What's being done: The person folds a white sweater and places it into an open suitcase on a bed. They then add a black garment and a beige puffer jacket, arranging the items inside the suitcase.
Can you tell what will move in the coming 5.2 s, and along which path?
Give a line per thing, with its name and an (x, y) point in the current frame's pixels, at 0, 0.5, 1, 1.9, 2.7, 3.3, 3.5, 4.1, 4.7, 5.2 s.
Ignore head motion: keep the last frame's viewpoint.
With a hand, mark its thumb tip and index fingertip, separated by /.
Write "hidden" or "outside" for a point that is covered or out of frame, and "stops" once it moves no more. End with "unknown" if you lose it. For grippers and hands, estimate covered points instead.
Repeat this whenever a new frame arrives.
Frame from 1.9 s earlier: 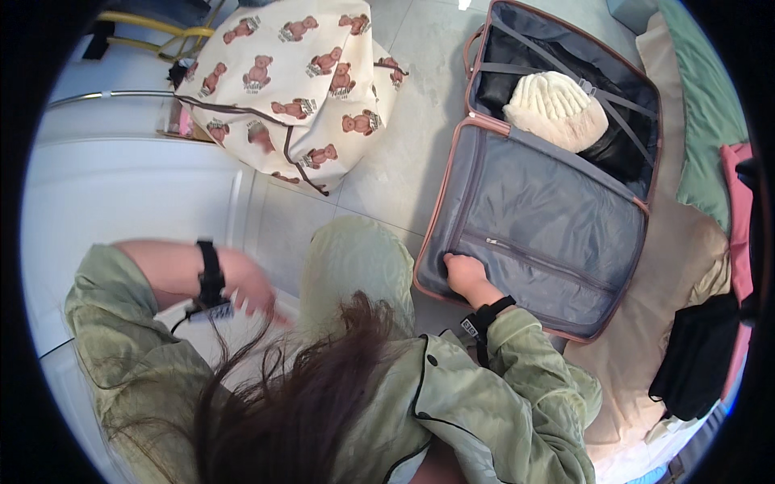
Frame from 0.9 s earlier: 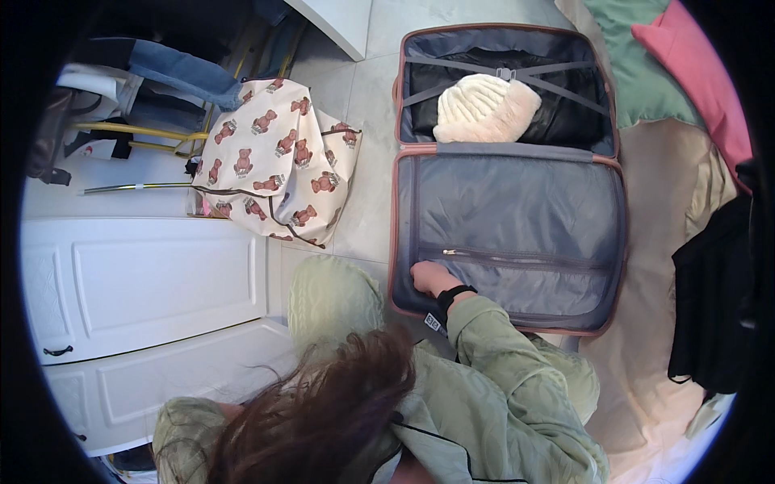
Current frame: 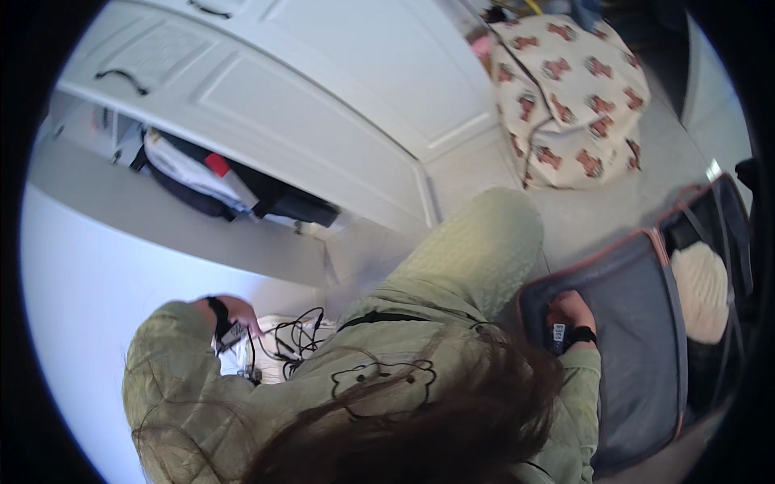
gray zippered suitcase divider flap: (630, 345) (624, 299) (625, 286) (625, 374) (629, 376) (686, 328) (692, 318) (690, 320) (683, 324) (701, 323)
left hand: (261, 339)/(249, 339) (280, 203)/(271, 206) (400, 197)/(385, 187) (617, 272)/(617, 268) (562, 306)/(578, 340) (699, 261)/(686, 266) (683, 234)/(681, 233) (644, 253)/(657, 255) (571, 135)/(567, 139) unknown
right hand: (552, 306)/(551, 306) (560, 291)/(564, 290) (564, 283)/(568, 286) (612, 302)/(613, 303) (650, 269)/(652, 268) (628, 477)/(635, 474) outside unknown

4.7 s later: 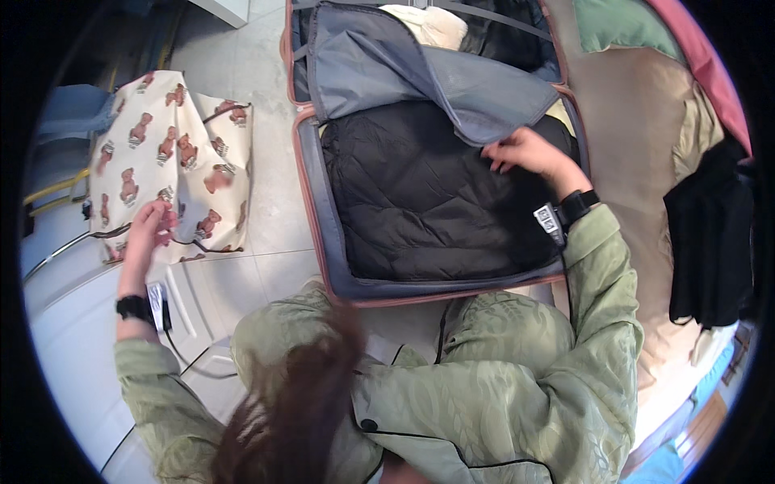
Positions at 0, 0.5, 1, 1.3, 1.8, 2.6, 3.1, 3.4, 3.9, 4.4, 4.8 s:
gray zippered suitcase divider flap: (418, 75) (421, 48) stops
black puffer jacket: (436, 200) (436, 200) (436, 200) (436, 200) (436, 200) (436, 200) (443, 192) (449, 228) (454, 247) stops
beige puffer jacket: (559, 115) (559, 115) (559, 115) (559, 115) (559, 115) (559, 115) (559, 115) (559, 115) (559, 115) (559, 115) (433, 154)
right hand: (490, 155)/(478, 138) (604, 114)/(598, 65) (496, 244)/(482, 221) (458, 220)/(435, 184) (432, 240)/(410, 212) (455, 192)/(442, 174) (523, 158)/(533, 142) (550, 235)/(561, 216) (531, 292)/(517, 241) (550, 150)/(547, 118) (533, 136)/(531, 114)

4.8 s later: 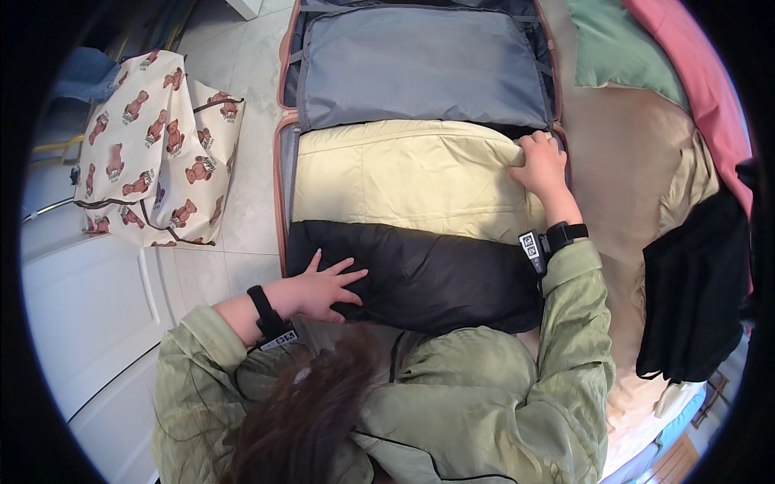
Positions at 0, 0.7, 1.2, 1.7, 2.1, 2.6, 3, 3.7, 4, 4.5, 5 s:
black puffer jacket: (418, 276) (407, 326) stops
beige puffer jacket: (414, 179) (458, 222) (429, 236) (406, 231) (403, 240) (402, 227) (398, 227) (404, 236) (401, 233) (390, 229) (403, 238)
black folded fabric garment: (515, 129) (515, 129) (515, 129) (515, 129) (515, 129) (515, 129) (415, 149) (410, 166) (415, 155) (415, 154) (411, 174)
left hand: (338, 320)/(356, 304) (372, 234)/(427, 193) (373, 301)/(422, 264) (386, 282)/(428, 264) (388, 302)/(428, 270) (389, 295)/(427, 271) (394, 290)/(429, 268) (393, 289)/(429, 269) (396, 295)/(429, 268) (396, 289)/(429, 269) (389, 288)/(428, 269)
right hand: (520, 172)/(522, 150) (521, 288)/(519, 281) (560, 279)/(557, 247) (447, 173)/(447, 149) (455, 217)/(447, 207) (452, 163)/(454, 128) (455, 165)/(458, 148) (455, 189)/(436, 178) (458, 170)/(448, 161) (456, 176)/(455, 155) (457, 195)/(441, 182)

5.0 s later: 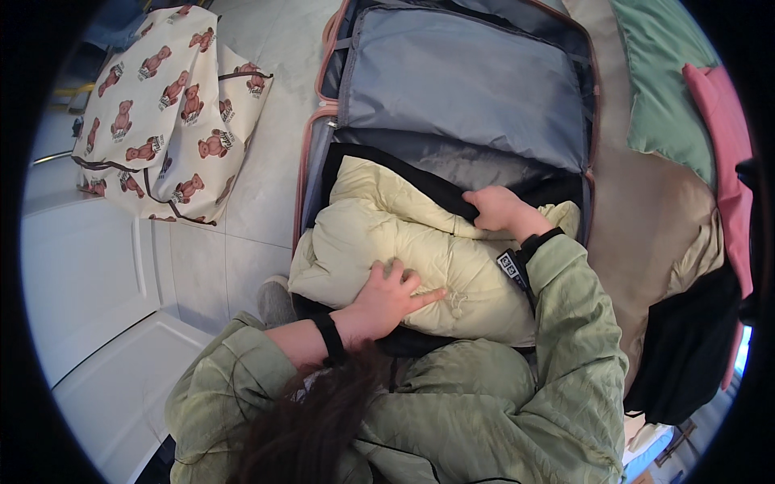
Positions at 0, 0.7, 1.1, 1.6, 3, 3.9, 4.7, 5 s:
beige puffer jacket: (424, 254) (424, 256) (429, 259) (442, 267) (447, 267) (447, 259) (473, 218) (475, 203)
black folded fabric garment: (442, 191) (448, 193) (445, 193) (470, 206) (471, 182) (471, 182) (471, 182) hidden
left hand: (403, 303)/(446, 290) (405, 305)/(445, 287) (393, 233)/(412, 188) (427, 214)/(444, 193) (426, 235)/(433, 196) (386, 179)/(391, 143) (422, 158)/(415, 156) (393, 186)/(423, 138)
right hand: (481, 219)/(467, 203) (479, 224)/(471, 194) (479, 238)/(459, 193) (473, 240)/(460, 205) (482, 292)/(490, 251) (494, 332)/(494, 274) (569, 264)/(588, 246) (538, 274)/(550, 239)

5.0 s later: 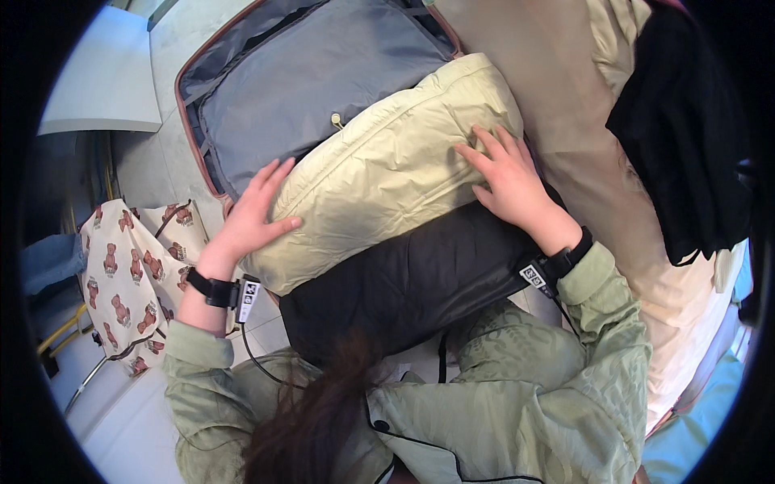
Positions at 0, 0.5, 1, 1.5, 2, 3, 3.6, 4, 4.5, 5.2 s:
black puffer jacket: (412, 281) (412, 281) (412, 281) (412, 281) (423, 274) (383, 211) (388, 217) (384, 214) (391, 213) (409, 242)
beige puffer jacket: (381, 172) (378, 171) (372, 176) (379, 172) (390, 168) (392, 110) stops
left hand: (298, 219)/(291, 166) (313, 209)/(298, 165) (321, 245)/(276, 189) (319, 236)/(278, 185) (311, 218)/(280, 185) (313, 268)/(301, 201) (319, 254)/(304, 190) (392, 312)/(383, 285) (340, 245)/(328, 210) (306, 320)/(294, 314)
right hand: (485, 184)/(465, 146) (462, 144)/(436, 102) (445, 154)/(423, 91) (485, 178)/(466, 129) (538, 248)/(550, 185) (444, 182)/(433, 125) (488, 173)/(485, 129) (500, 214)/(529, 209) (502, 184)/(512, 163) (400, 228)/(341, 175)

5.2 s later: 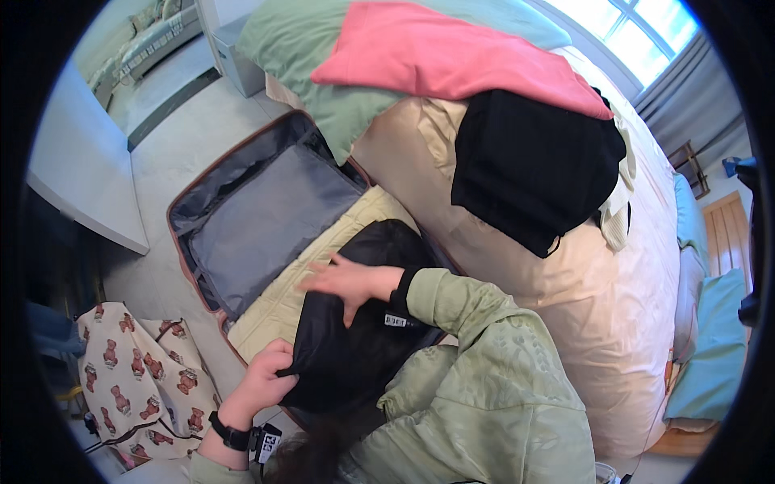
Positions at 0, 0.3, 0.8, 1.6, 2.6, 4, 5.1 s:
black puffer jacket: (357, 321) (309, 302) outside (485, 66) stops
beige puffer jacket: (297, 284) (297, 284) (297, 284) (336, 312) (338, 304) (317, 305) (302, 291)
left hand: (296, 381)/(287, 375) (216, 375)/(187, 358) (212, 351)/(193, 320) (265, 350)/(244, 351) (373, 382)/(364, 361) (296, 396)/(295, 384) (243, 338)/(211, 318)
right hand: (351, 318)/(305, 286) (320, 254)/(315, 242) (592, 43)/(575, 36) (411, 253)/(428, 231) (430, 323)/(419, 317) (394, 242)/(391, 228) (381, 262)/(376, 224)

